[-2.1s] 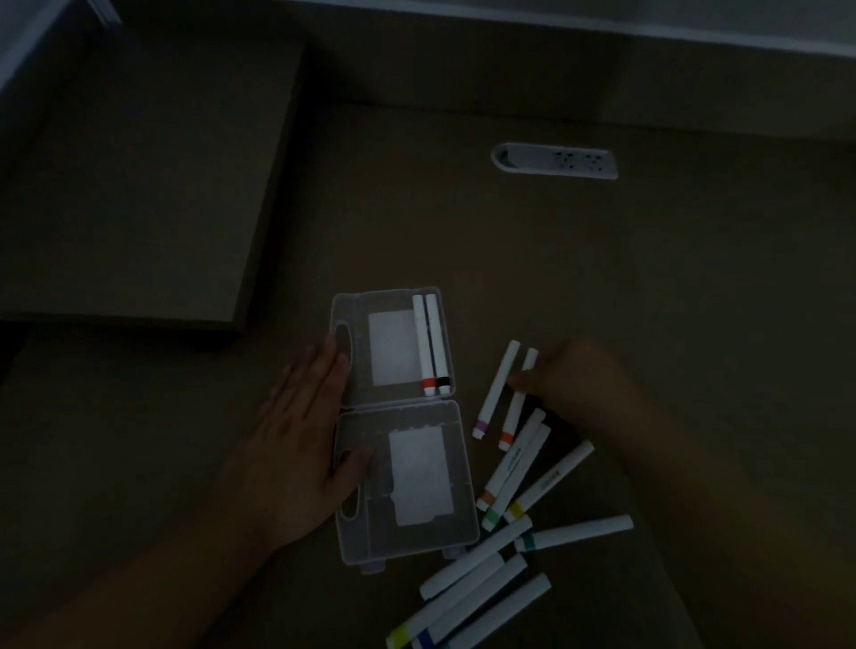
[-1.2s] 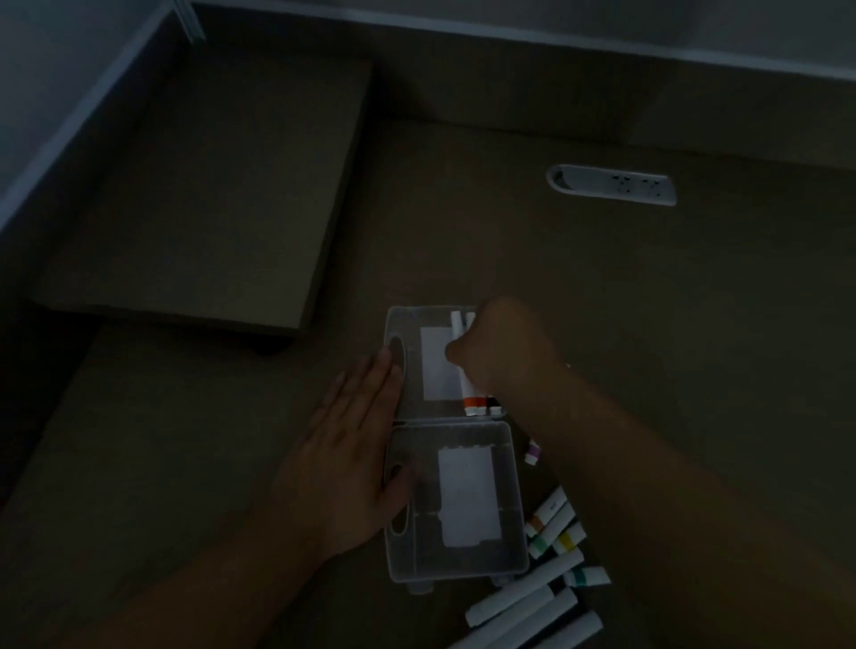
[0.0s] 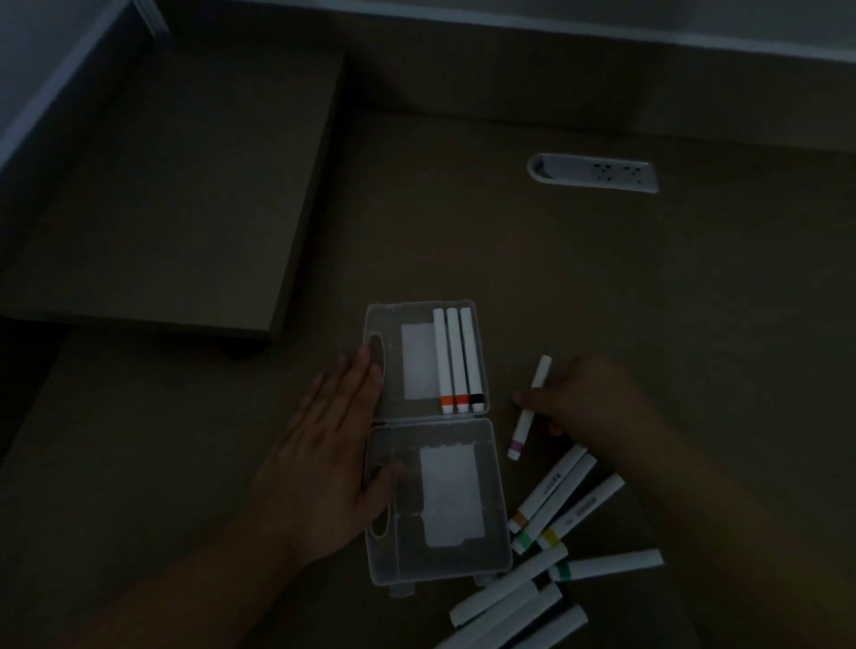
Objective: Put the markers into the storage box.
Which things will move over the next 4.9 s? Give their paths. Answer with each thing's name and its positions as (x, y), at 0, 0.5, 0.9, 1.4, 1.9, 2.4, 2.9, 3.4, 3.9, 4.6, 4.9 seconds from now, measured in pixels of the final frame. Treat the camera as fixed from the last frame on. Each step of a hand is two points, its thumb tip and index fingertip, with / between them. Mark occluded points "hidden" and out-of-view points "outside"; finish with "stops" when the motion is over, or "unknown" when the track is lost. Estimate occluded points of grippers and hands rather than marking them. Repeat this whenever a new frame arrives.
white marker with purple band: (530, 407) (496, 354) (427, 358) stops
white marker with brown band: (547, 487) (547, 487) (547, 487) (547, 487) (547, 487) (544, 491) (534, 403) (413, 356) (415, 363) stops
right hand: (513, 395)/(536, 413) (488, 344)/(496, 352) (418, 345)/(428, 343) (412, 353)/(431, 343) (475, 333)/(491, 346) (531, 486)/(549, 490) (520, 402)/(537, 416) (402, 342)/(417, 350) (401, 360)/(421, 361) (399, 362)/(419, 359) (516, 327)/(535, 352)

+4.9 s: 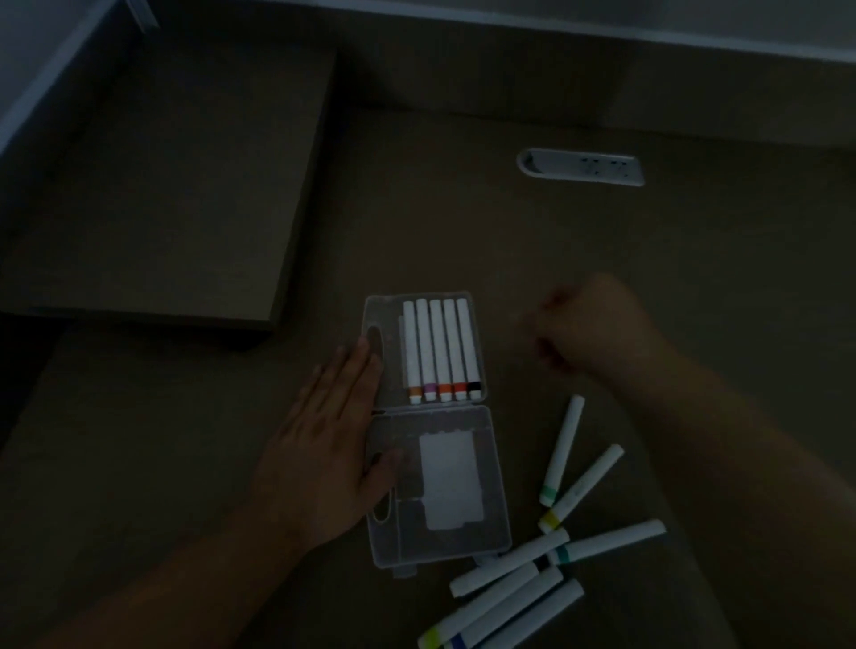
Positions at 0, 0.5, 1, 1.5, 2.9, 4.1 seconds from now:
white marker with light green band: (562, 450) (572, 451) (441, 347) (391, 354) (406, 316) (406, 316)
white marker with yellow band: (582, 488) (582, 488) (582, 488) (582, 488) (577, 490) (493, 433)
left hand: (408, 445)/(372, 348) (406, 446)/(379, 353) (408, 447)/(370, 348) (406, 445)/(369, 349) (408, 448)/(373, 351) (414, 401)/(382, 311)
right hand: (512, 314)/(531, 338) (540, 440)/(565, 439) (434, 336)/(446, 350) (383, 343)/(407, 363) (563, 475)/(589, 491) (474, 423)/(491, 426)

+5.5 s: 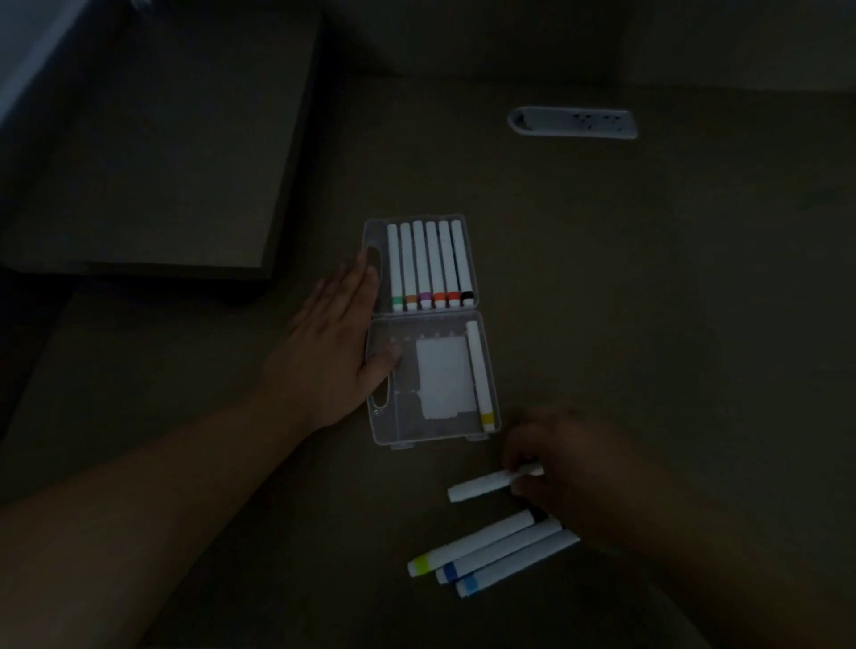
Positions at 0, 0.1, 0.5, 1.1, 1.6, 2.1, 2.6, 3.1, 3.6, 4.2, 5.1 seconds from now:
plain white marker: (506, 479) (511, 476) (487, 355) (469, 371) (464, 376) stops
white marker with lime band: (471, 543) (471, 543) (471, 543) (471, 543) (471, 543) (471, 543) (473, 509) (492, 390) (488, 341) (505, 336) (544, 365)
right hand: (500, 475)/(484, 456) (507, 474)/(491, 460) (476, 352)/(483, 354) (454, 370)/(472, 360) (462, 377)/(482, 374) (483, 530)/(466, 509) (459, 510)/(447, 490) (489, 389)/(483, 388) (485, 339)/(478, 342) (496, 328)/(497, 327) (562, 342)/(573, 346)

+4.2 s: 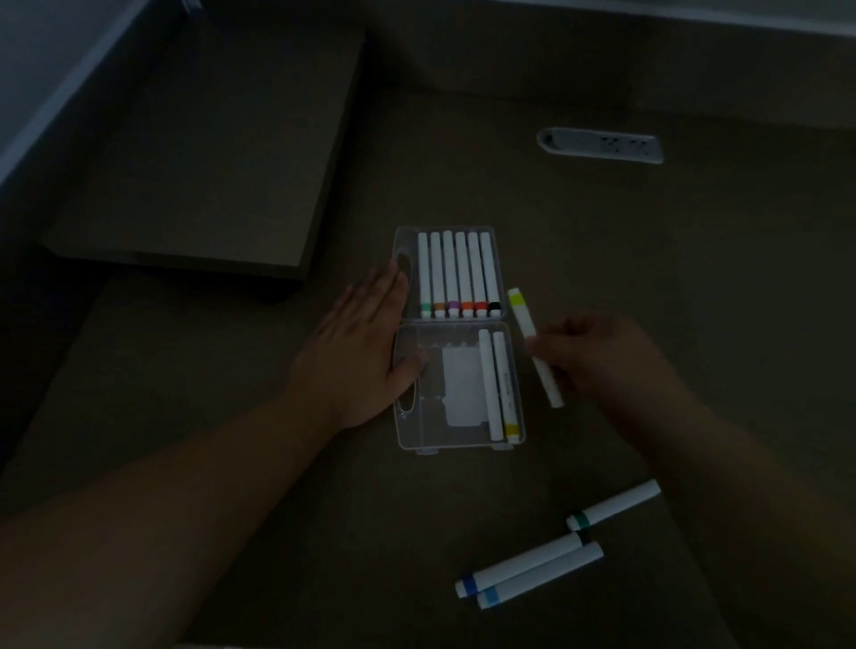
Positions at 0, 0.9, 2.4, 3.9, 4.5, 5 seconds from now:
white marker with lime band: (535, 348) (570, 379) (476, 384) stops
white marker with teal band: (618, 504) (618, 504) (618, 504) (575, 431) (473, 379) (462, 385)
right hand: (528, 339)/(528, 339) (590, 357)/(600, 361) (471, 375)/(486, 378) (574, 414)/(593, 427) (457, 357)/(468, 363) (443, 372)/(461, 365)

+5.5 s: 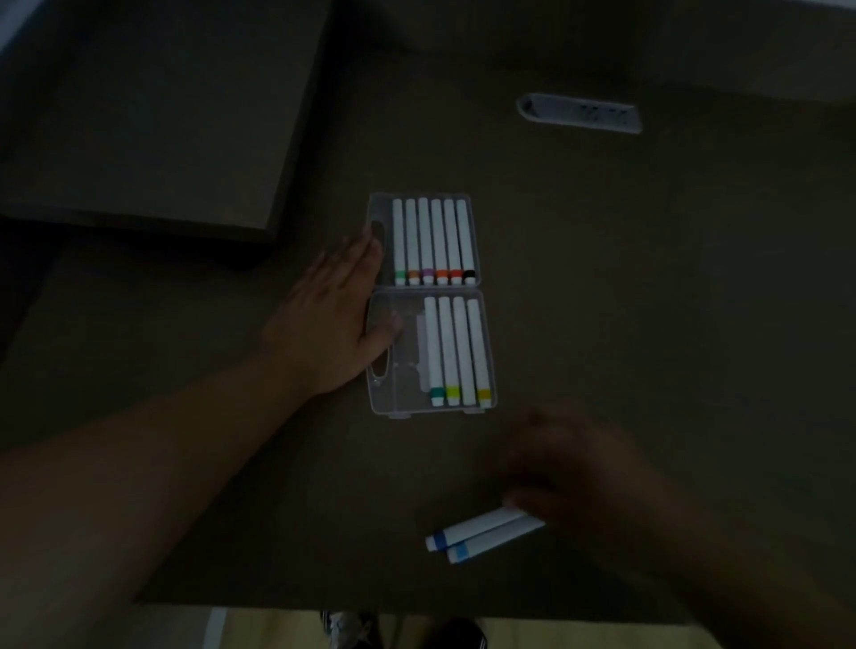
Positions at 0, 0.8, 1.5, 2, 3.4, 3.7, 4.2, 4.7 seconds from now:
white marker with dark blue band: (487, 522) (558, 420) (547, 335) (559, 324) (453, 332) (451, 334) (440, 338) (420, 351)
white marker with light blue band: (508, 533) (577, 429) (551, 357) stops
right hand: (497, 500)/(480, 473) (572, 440)/(559, 409) (547, 329)/(548, 322) (544, 321)/(550, 315) (458, 332)/(440, 317) (456, 330)/(443, 315) (430, 330)/(433, 319) (412, 345)/(424, 330)

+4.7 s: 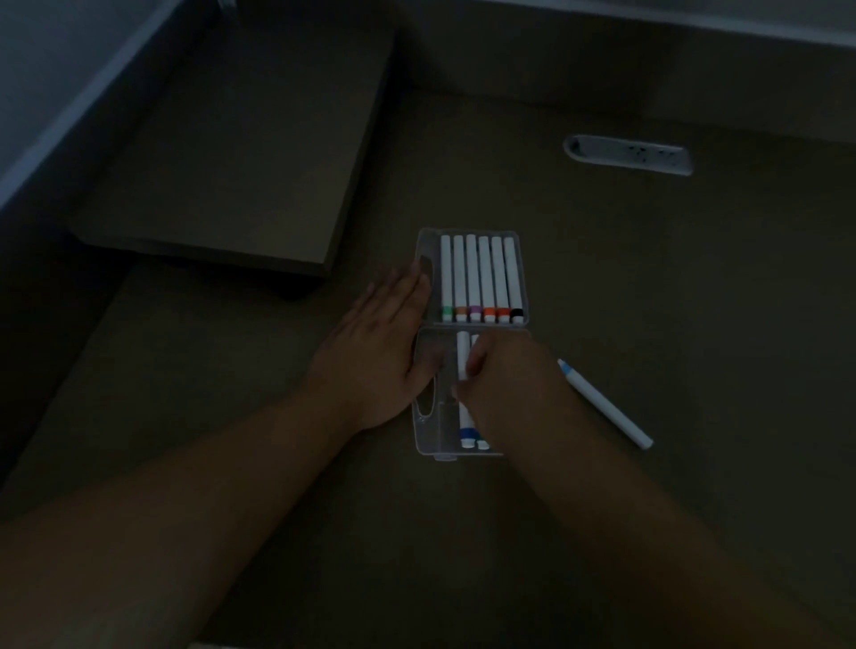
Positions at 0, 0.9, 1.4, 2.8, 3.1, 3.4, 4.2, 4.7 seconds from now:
white marker with light blue band: (603, 403) (602, 401) (603, 390) (450, 392) stops
left hand: (446, 344)/(425, 268) (448, 346)/(428, 270) (446, 347)/(427, 268) (438, 335)/(424, 268) (438, 335)/(424, 267) (438, 335)/(425, 268) (436, 335)/(427, 267) (435, 286)/(431, 257)
right hand: (458, 383)/(469, 367) (595, 406)/(601, 394) (609, 393)/(594, 377) (435, 370)/(455, 362) (443, 375)/(458, 368) (436, 386)/(454, 367) (522, 360)/(511, 338) (505, 460)/(515, 369)

